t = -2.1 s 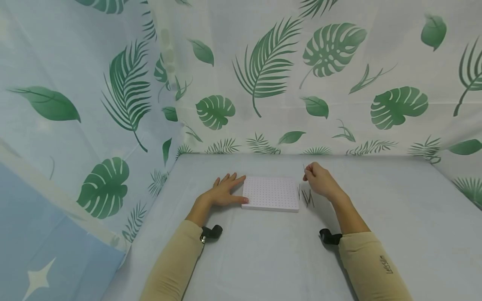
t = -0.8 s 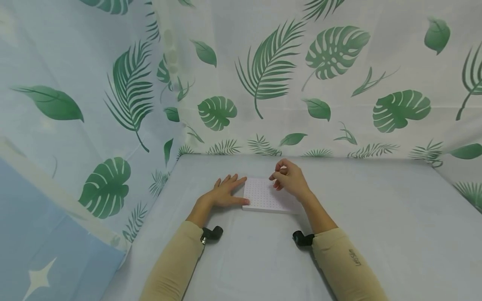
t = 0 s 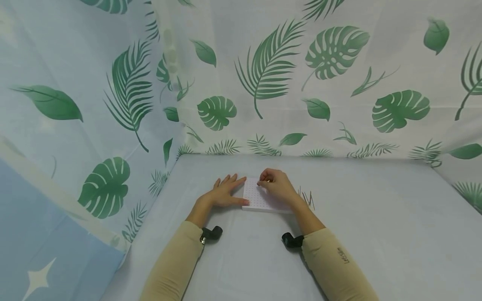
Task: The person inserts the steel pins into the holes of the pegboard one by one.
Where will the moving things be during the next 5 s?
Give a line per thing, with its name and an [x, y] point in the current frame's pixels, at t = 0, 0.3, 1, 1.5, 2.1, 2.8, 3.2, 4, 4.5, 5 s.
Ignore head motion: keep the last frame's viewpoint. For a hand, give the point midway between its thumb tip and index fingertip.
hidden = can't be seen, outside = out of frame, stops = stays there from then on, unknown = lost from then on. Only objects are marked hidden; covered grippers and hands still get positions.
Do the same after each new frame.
right hand: [267, 182] [266, 182] [265, 183] [266, 184] [281, 173] [306, 169] [312, 175] [319, 198] stops

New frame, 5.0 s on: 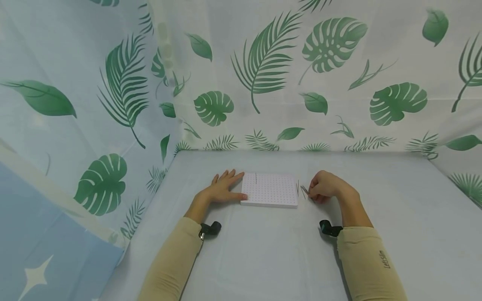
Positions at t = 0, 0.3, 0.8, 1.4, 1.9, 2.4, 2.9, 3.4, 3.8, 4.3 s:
thin steel pin: hidden hidden hidden [310, 194] [308, 185] [310, 176] [310, 169] [297, 168] [289, 170] [281, 166]
right hand: [317, 196] [317, 196] [316, 195] [317, 195] [320, 192] [321, 183] [315, 170] [299, 170] [292, 170] [284, 168]

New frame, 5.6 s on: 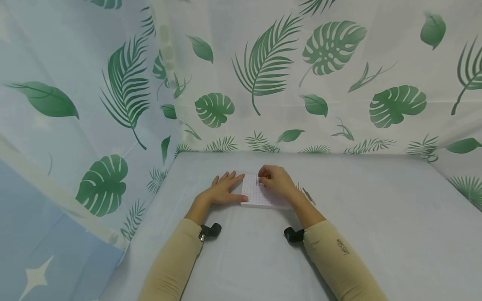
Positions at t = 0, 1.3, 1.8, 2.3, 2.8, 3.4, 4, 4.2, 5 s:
right hand: [267, 178] [268, 183] [277, 175] [291, 171] [303, 171] [313, 174] [317, 190] [318, 194] [320, 196]

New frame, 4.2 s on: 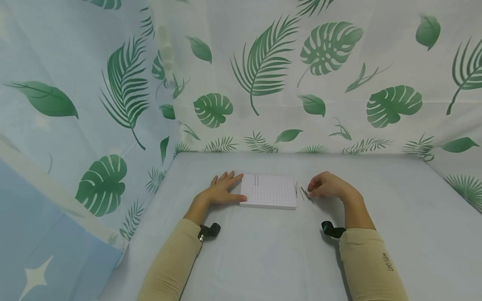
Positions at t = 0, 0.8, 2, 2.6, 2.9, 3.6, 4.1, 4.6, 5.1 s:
thin steel pin: [310, 195] [309, 194] [308, 190] [306, 177] [304, 171] [295, 168] [288, 162] [280, 168] [269, 173]
right hand: [316, 194] [318, 195] [318, 192] [313, 179] [310, 173] [299, 169] [292, 163] [283, 167] [273, 173]

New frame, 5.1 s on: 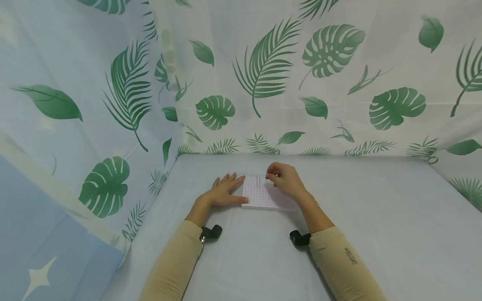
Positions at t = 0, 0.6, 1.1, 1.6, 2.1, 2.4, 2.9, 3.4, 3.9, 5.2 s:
thin steel pin: [271, 175] [265, 179] [264, 181] stops
right hand: [275, 175] [270, 179] [270, 181] [270, 182] [270, 182] [271, 183] [277, 179] [292, 173] [307, 176] [319, 196]

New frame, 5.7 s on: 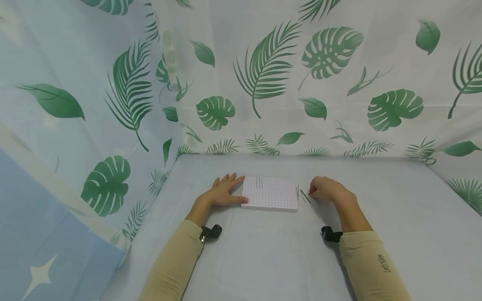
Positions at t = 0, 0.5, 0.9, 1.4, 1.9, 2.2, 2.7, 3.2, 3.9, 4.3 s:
thin steel pin: [310, 196] [310, 194] [309, 188] [308, 180] [307, 177] [304, 176] [299, 168] [292, 164] [275, 169] [269, 178]
right hand: [319, 195] [319, 195] [318, 189] [314, 180] [310, 178] [307, 175] [302, 168] [296, 164] [280, 170] [274, 177]

